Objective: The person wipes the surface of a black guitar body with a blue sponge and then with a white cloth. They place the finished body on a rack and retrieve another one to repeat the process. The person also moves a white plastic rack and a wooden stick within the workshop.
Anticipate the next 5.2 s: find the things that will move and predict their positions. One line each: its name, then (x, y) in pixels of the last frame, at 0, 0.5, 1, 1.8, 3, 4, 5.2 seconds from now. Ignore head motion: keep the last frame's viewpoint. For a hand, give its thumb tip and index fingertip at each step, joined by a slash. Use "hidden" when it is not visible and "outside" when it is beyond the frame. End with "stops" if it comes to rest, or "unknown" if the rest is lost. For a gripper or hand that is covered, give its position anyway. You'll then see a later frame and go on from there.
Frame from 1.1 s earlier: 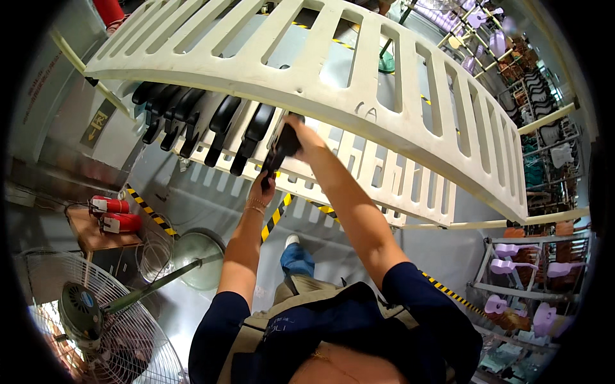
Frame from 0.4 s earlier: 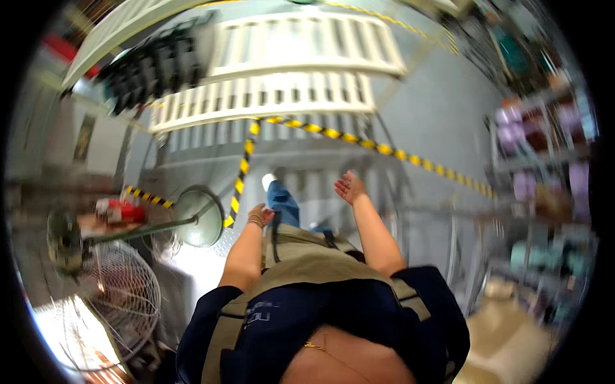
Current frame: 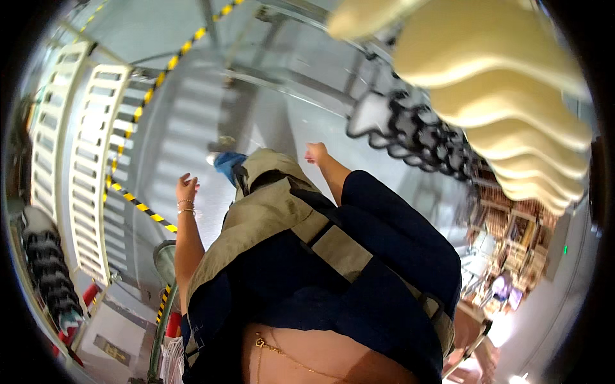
black and silver guitar body: (369, 113) (369, 113) (370, 114) (334, 170) (295, 364) (280, 380) outside
left hand: (196, 178)/(190, 174) (315, 182)/(304, 177) (394, 141)/(396, 127) (379, 194)/(374, 179) outside outside outside
right hand: (305, 144)/(304, 148) (404, 149)/(401, 146) (409, 109)/(404, 113) (402, 115)/(398, 110) (252, 383)/(263, 376) outside outside

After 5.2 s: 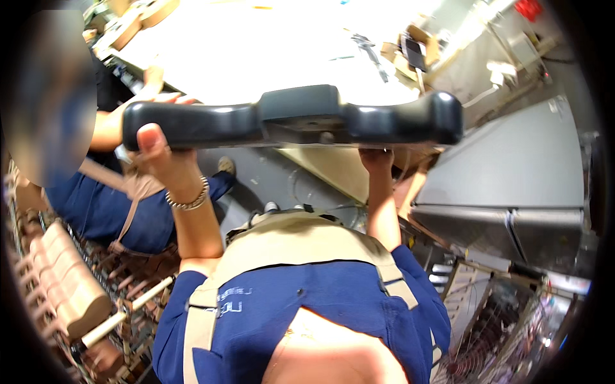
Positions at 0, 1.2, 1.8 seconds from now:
black and silver guitar body: (293, 120) (293, 109) (284, 142)
left hand: (138, 131)/(153, 97) (200, 48)/(195, 26) (166, 218)/(173, 152)
right hand: (391, 137)/(381, 129) (381, 136)/(375, 125) (360, 144)/(345, 146)

